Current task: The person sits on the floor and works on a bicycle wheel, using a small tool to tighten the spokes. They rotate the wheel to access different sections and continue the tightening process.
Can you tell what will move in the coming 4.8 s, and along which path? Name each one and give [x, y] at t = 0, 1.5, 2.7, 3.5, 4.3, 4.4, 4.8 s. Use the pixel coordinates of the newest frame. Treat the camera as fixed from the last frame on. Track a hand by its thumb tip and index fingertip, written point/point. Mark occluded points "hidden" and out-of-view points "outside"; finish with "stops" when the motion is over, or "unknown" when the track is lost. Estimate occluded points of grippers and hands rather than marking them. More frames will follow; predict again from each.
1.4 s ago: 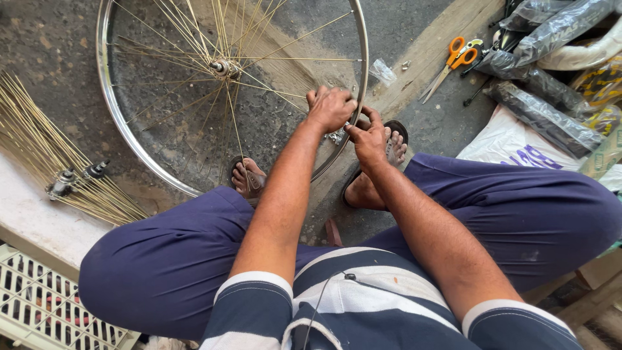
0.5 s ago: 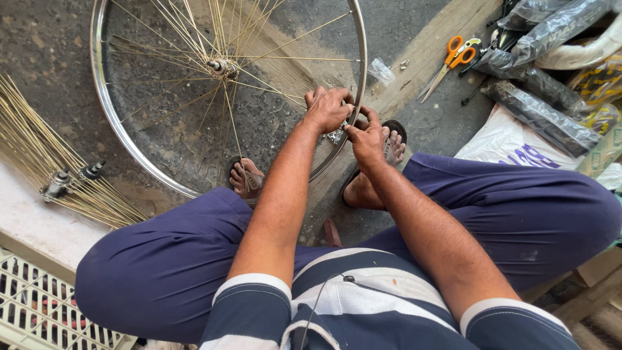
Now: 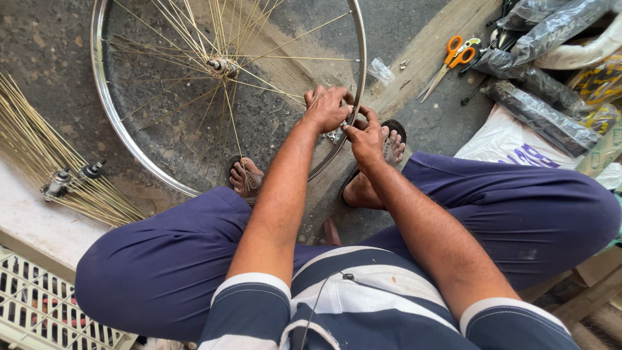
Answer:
bicycle wheel with silver rim and gold spokes: [226, 66] [223, 65] [233, 60] [239, 58] [239, 63] stops
left hand: [349, 106]/[348, 104] [321, 125]/[319, 123] [349, 105]/[347, 104] [345, 120]/[343, 117] [351, 114]/[347, 112] stops
right hand: [346, 128]/[356, 106] [365, 114]/[372, 109] [360, 122]/[362, 121] [362, 135]/[360, 131] [354, 133]/[364, 127] [360, 129]/[370, 123] [355, 132]/[364, 125]

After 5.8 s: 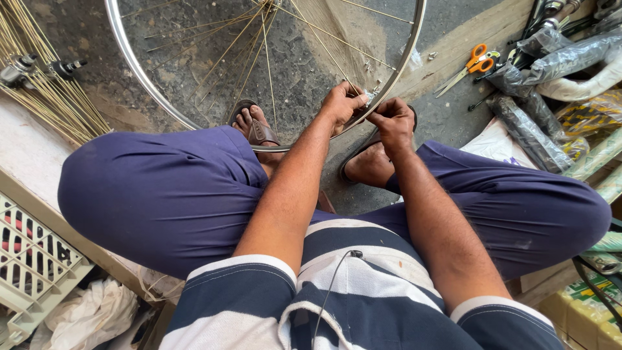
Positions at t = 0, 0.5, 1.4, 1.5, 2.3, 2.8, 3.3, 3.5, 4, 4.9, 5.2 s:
bicycle wheel with silver rim and gold spokes: [267, 5] [268, 4] [268, 4] [268, 4] [265, 2] outside outside outside outside outside outside
left hand: [367, 96]/[362, 94] [367, 97]/[363, 94] [371, 99]/[360, 89] [369, 100]/[363, 87] [368, 97]/[352, 92] [366, 104]/[358, 95] [375, 97]/[370, 96] [372, 101]/[370, 97] [374, 94]/[367, 94] [375, 98]/[374, 91] [372, 81]/[372, 70]
right hand: [368, 112]/[380, 112] [369, 111]/[379, 112] [371, 110]/[371, 105] [370, 109]/[371, 106] [369, 110]/[370, 105] [364, 114]/[375, 99] [368, 105]/[381, 90] [367, 107]/[381, 90] [366, 108]/[379, 91] [367, 108]/[389, 84] [369, 102]/[391, 76]

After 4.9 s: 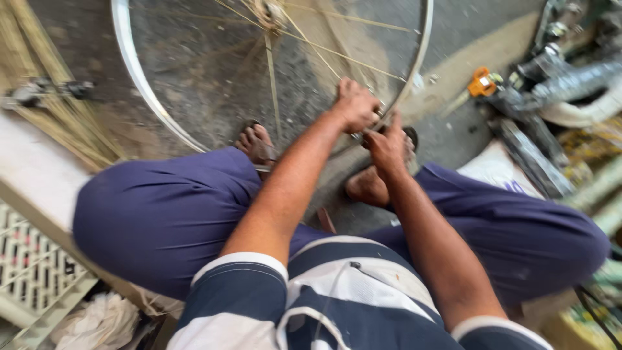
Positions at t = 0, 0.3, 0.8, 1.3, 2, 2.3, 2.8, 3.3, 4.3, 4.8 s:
bicycle wheel with silver rim and gold spokes: [270, 17] [271, 16] [280, 23] [287, 17] [282, 11] [280, 15] [280, 21] [272, 23] [260, 27] [248, 27]
left hand: [375, 121]/[374, 114] [372, 106]/[371, 96] outside outside outside outside outside outside outside [386, 102]/[381, 95]
right hand: [367, 131]/[388, 108] [369, 125]/[390, 101] [388, 121]/[395, 111] [387, 125]/[395, 113] [382, 118]/[396, 105] [380, 120]/[394, 105] [378, 122]/[393, 109] [378, 120]/[392, 107] [378, 117]/[390, 103] [403, 116]/[378, 117]

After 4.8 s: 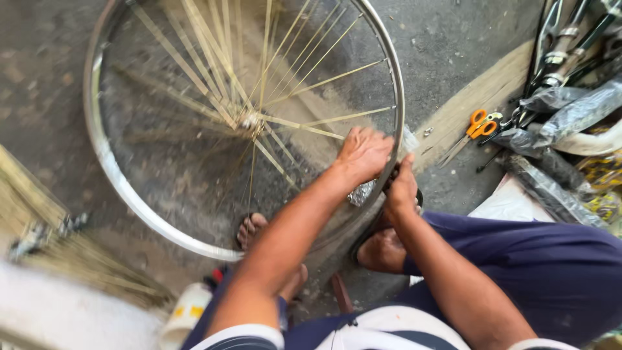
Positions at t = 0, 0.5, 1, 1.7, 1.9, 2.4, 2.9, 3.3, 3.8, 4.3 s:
bicycle wheel with silver rim and gold spokes: [248, 119] [329, 101] [284, 123] [279, 116] [278, 116] [280, 125] [286, 139] [289, 133] [284, 136] [283, 131]
left hand: [391, 157]/[385, 150] [429, 172]/[422, 169] [404, 168]/[398, 165] [407, 129]/[403, 129] [410, 123]/[402, 128] [287, 186]/[275, 182] [344, 179]/[336, 176] [331, 182]/[317, 169] [300, 181]/[302, 178] [312, 177]/[310, 177]
right hand: [411, 159]/[387, 163] [436, 172]/[413, 182] [412, 173]/[391, 180] [406, 166]/[388, 172] [405, 165]/[389, 172] [397, 157]/[403, 153] [349, 208]/[342, 206] [386, 202]/[386, 195] [381, 198]/[383, 193] [378, 197]/[378, 194]

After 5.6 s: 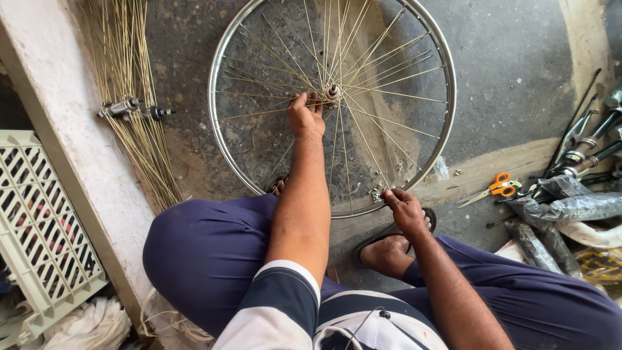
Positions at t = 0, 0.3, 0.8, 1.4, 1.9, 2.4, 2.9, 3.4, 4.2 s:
left hand: [303, 95]/[297, 92] [299, 93]/[295, 89] [305, 92]/[294, 87] [290, 119]/[289, 116] [307, 133]/[304, 132] [322, 154]/[323, 160] [305, 157]/[304, 162] [305, 162]/[299, 159] [335, 145]/[329, 143]

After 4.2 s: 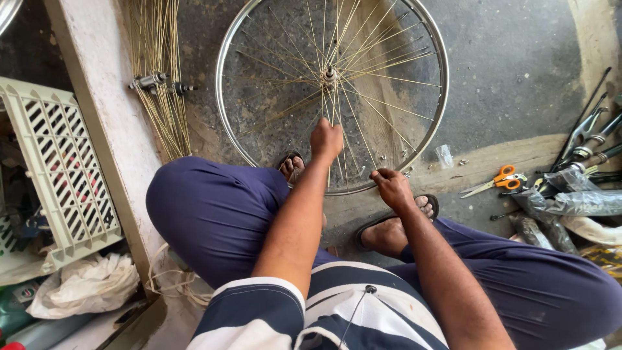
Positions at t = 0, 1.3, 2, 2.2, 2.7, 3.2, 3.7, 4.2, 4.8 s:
bicycle wheel with silver rim and gold spokes: [330, 78] [327, 75] [318, 75] [319, 75] [320, 74] [321, 73] stops
left hand: [337, 127]/[332, 125] [385, 168]/[382, 167] [390, 165]/[387, 166] [390, 165]/[386, 166] [390, 165]/[385, 167] [392, 168]/[398, 161] stops
right hand: [374, 173]/[376, 173] [415, 177]/[415, 172] [399, 179]/[405, 176] [392, 177]/[403, 175] [393, 174]/[406, 175] [396, 176]/[406, 175] [398, 178]/[409, 176] [414, 184]/[418, 177] [408, 183]/[411, 177]

